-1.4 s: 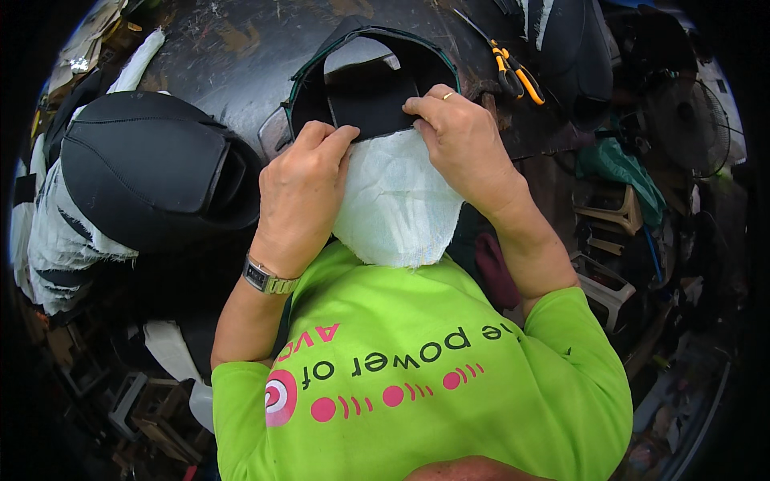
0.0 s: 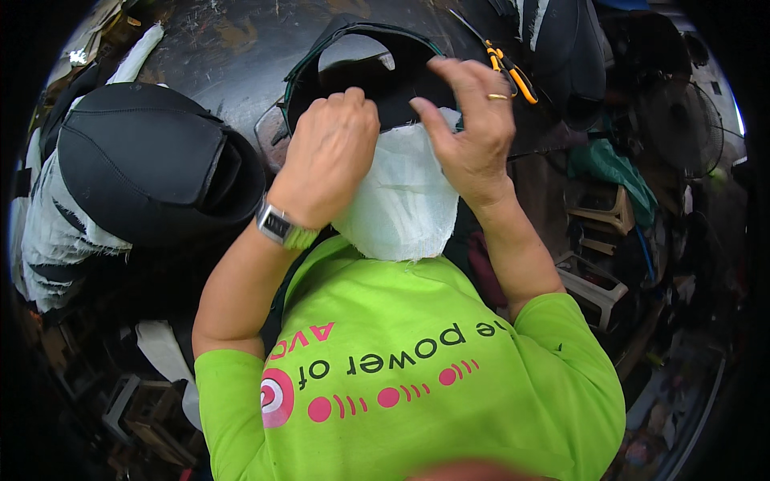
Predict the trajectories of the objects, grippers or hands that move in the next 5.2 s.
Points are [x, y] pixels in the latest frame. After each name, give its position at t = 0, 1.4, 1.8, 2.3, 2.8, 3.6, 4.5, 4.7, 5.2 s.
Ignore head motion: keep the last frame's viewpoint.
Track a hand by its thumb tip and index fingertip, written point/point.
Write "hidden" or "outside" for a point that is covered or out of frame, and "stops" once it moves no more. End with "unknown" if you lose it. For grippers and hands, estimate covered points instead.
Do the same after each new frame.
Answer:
black and teal shoe upper with white lining: [383, 130] [275, 113] [363, 147] [383, 164] [370, 174] [363, 146] stops
left hand: [367, 130]/[362, 117] [322, 157]/[322, 117] [355, 114]/[355, 99] [361, 109]/[363, 89] [338, 210]/[308, 137] [324, 154]/[328, 132] stops
right hand: [422, 104]/[437, 65] [293, 266]/[316, 113] [420, 98]/[418, 62] [439, 89]/[460, 33] [422, 184]/[419, 144] [411, 134]/[397, 121] [399, 128]/[388, 118] [398, 132]/[386, 121] [399, 129]/[392, 121]

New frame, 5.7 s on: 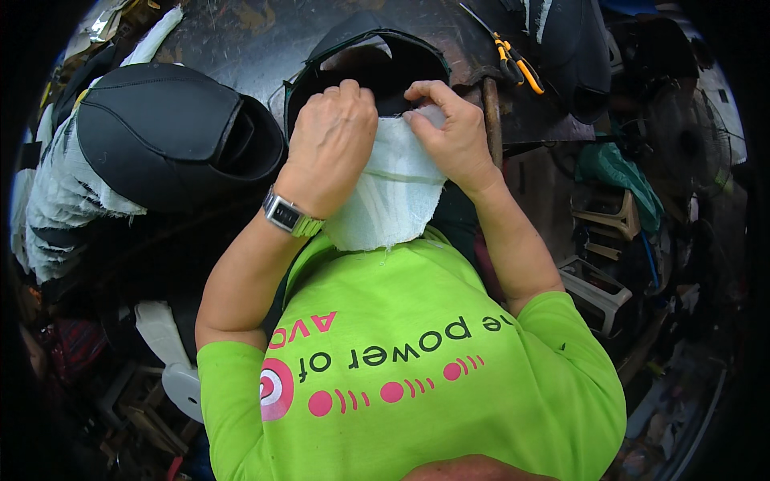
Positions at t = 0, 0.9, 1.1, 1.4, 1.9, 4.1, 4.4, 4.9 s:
black and teal shoe upper with white lining: [379, 123] [279, 109] [269, 118] [283, 98] [358, 127] stops
left hand: [354, 118]/[350, 108] [327, 119]/[339, 82] [273, 122]/[291, 90] [345, 125]/[310, 69] [394, 160]/[383, 100] [372, 144]/[399, 120] [372, 145]/[392, 121] [370, 148]/[396, 116]
right hand: [410, 114]/[409, 93] [326, 266]/[320, 139] [293, 241]/[271, 141] [337, 194]/[327, 83] [439, 99]/[405, 67] [401, 105]/[396, 92] [406, 112]/[400, 98] [418, 142]/[417, 131]

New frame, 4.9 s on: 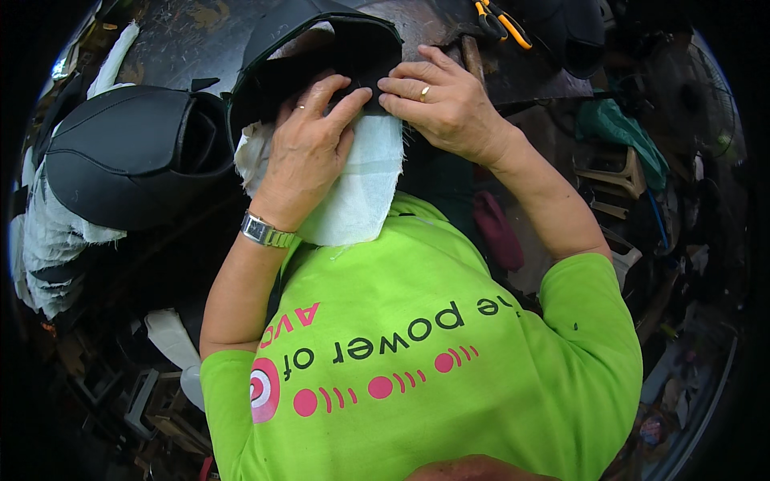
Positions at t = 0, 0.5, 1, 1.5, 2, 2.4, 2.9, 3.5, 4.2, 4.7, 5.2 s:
black and teal shoe upper with white lining: [331, 108] [341, 109] [374, 53] [380, 60] [377, 63] [377, 66] [377, 65] [389, 74] [378, 72] [372, 78] [371, 80]
orange and black scissors: [490, 12] [490, 12] [490, 12] [490, 12] [490, 12] [490, 12] [490, 12] [483, 5] [443, 143] [444, 142] [438, 163]
left hand: [346, 126]/[368, 89] [339, 106]/[375, 53] [324, 118]/[336, 91] [355, 132]/[355, 111] [368, 133]/[364, 124] [321, 95]/[307, 90] [345, 110]/[339, 95] [340, 127]/[346, 95] [339, 124]/[351, 92] [335, 124]/[343, 91] [333, 124]/[330, 106]
right hand: [396, 113]/[394, 101] [390, 92]/[411, 19] [369, 145]/[366, 86] [382, 87]/[385, 75] [380, 114]/[375, 95] [377, 107]/[370, 87] [385, 92]/[380, 79] [504, 14]/[508, 8] [471, 199]/[450, 142] [463, 188]/[442, 142] [464, 186]/[443, 160]

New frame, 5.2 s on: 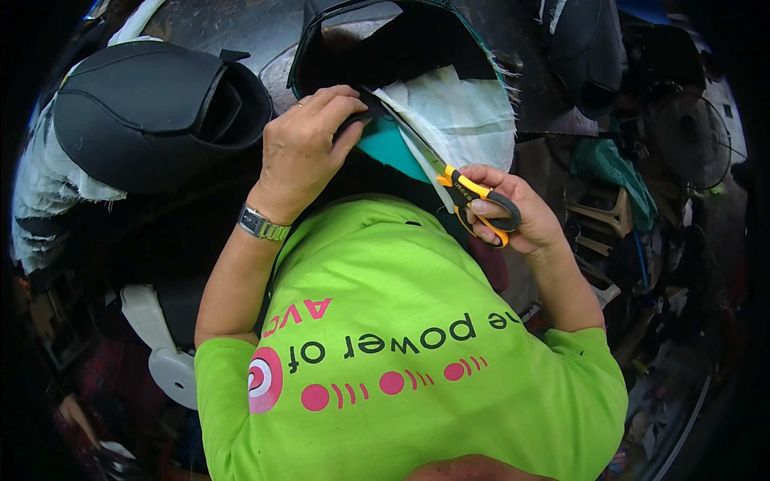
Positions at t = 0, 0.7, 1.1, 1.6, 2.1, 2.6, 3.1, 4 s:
black and teal shoe upper with white lining: [403, 87] [401, 86] [398, 88] [402, 90] [400, 92] [403, 92] [418, 78] [441, 84]
orange and black scissors: [450, 178] [456, 171] [454, 167] [448, 176] [445, 178] [440, 181] [470, 168] [554, 84]
left hand: [357, 123]/[359, 105] [355, 122]/[361, 104] [355, 125]/[358, 110] [358, 130]/[361, 115] [354, 128]/[358, 112] [354, 128]/[358, 112] [389, 104]/[386, 79] [409, 145]/[398, 106]
right hand: [473, 204]/[455, 176] [496, 189]/[461, 171] [493, 175]/[454, 162] [491, 183]/[452, 170] [488, 185]/[450, 171] [480, 192]/[448, 174] [485, 209]/[481, 170] [551, 120]/[561, 95]

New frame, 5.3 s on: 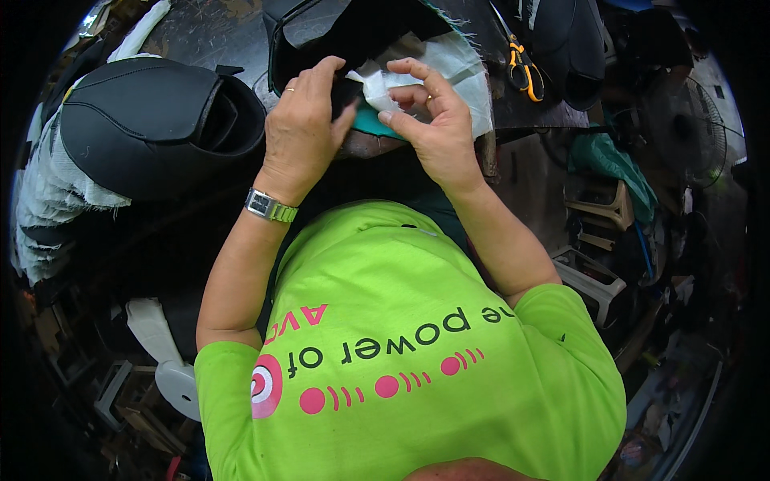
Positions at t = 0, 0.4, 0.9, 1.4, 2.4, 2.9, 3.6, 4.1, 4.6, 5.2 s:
black and teal shoe upper with white lining: [383, 63] [378, 61] [375, 64] [377, 72] [374, 87] [369, 83] [379, 87] [370, 91] [363, 102] [362, 106]
hammer with wooden handle: [488, 150] [488, 150] [488, 150] [488, 150] hidden hidden [483, 111] [505, 85] [392, 64] [381, 45]
left hand: [354, 96]/[343, 67] [328, 73]/[319, 63] [331, 73]/[324, 67] [337, 90]/[330, 74] [316, 138]/[320, 119] [347, 190]/[343, 125] [410, 132]/[405, 56] [297, 70]/outside [290, 45]/outside [279, 38]/outside
right hand: [382, 117]/[390, 70] [373, 128]/[385, 71] [346, 116]/[344, 94] [316, 194]/[318, 165] [359, 112]/[346, 104] [389, 153]/[379, 131] [483, 82]/[497, 57] [499, 55]/[496, 41] [372, 95]/[370, 58] [372, 66]/[373, 42]

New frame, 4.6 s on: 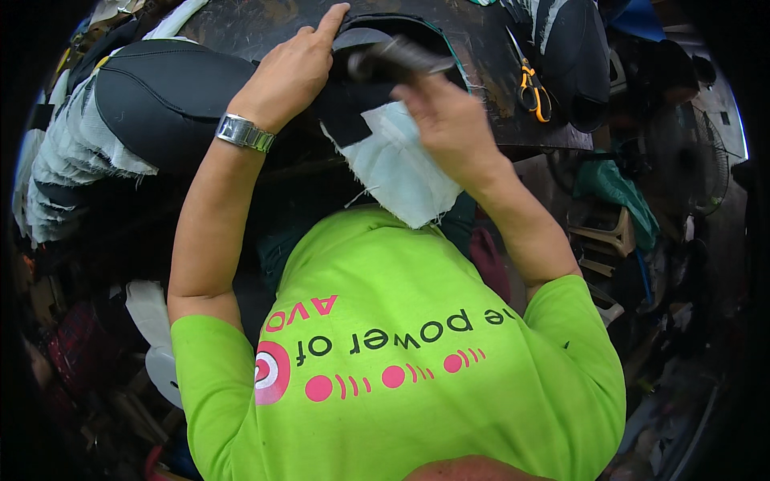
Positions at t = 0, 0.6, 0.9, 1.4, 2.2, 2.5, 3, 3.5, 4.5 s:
black and teal shoe upper with white lining: [385, 111] [384, 114] [376, 120] [388, 126] [389, 138] [434, 100] [442, 98] [424, 95] [408, 126]
hammer with wooden handle: [415, 78] [406, 60] [410, 98] [461, 114] [476, 155] [526, 101] [417, 112] [421, 158] [468, 112]
left hand: [324, 50]/[346, 2] [314, 42]/[361, 3] [329, 50]/[339, 19] [380, 36]/[363, 29] [369, 34]/[406, 13] [370, 39]/outside [350, 68]/[356, 37] [337, 55]/[338, 26] [336, 81]/[349, 33]
right hand: [395, 104]/[396, 70] [397, 78]/[400, 56] [402, 106]/[402, 78] [443, 121]/[452, 83] [462, 158]/[471, 128] [492, 111]/[502, 82] [406, 131]/[412, 100] [425, 178]/[420, 148] [462, 130]/[461, 99]

